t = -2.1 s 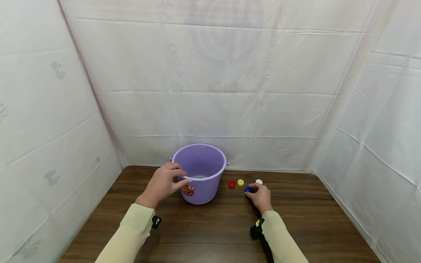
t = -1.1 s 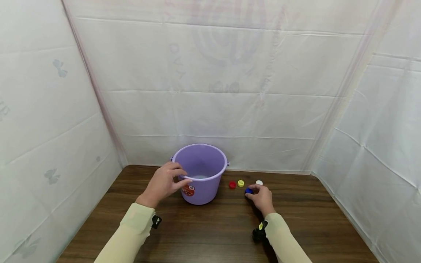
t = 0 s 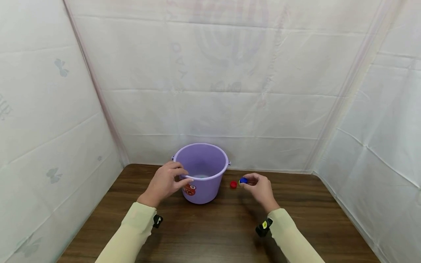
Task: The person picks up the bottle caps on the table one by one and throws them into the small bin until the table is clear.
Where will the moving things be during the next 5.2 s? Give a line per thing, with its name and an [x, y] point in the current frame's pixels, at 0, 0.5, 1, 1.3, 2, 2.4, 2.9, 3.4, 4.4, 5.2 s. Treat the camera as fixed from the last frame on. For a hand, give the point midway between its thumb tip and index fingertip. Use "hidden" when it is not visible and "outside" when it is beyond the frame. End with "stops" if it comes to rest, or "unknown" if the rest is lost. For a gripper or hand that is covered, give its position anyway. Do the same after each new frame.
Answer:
blue bottle cap: hidden [239, 174] [235, 168] [232, 164] [223, 159] [219, 159] [215, 157] [214, 157] hidden hidden

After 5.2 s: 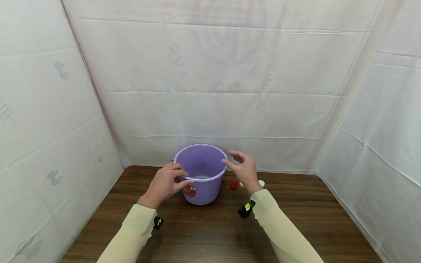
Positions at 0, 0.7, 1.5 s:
right hand: [220, 157] [238, 164] [253, 175]

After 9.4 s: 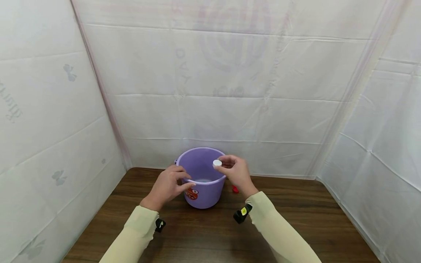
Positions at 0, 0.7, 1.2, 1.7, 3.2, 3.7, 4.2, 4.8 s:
right hand: [211, 164] [209, 163] [209, 159] [210, 159] [233, 167] [237, 175] [238, 183] [240, 186]

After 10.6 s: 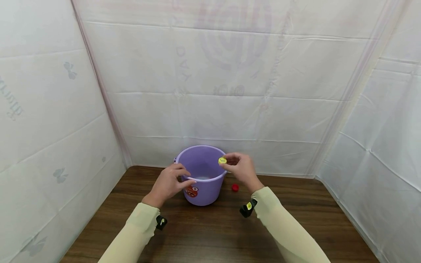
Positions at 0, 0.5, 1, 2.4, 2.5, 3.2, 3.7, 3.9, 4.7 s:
right hand: [216, 163] [212, 161] [211, 161] [225, 162] [226, 162] [229, 178] [230, 185] stops

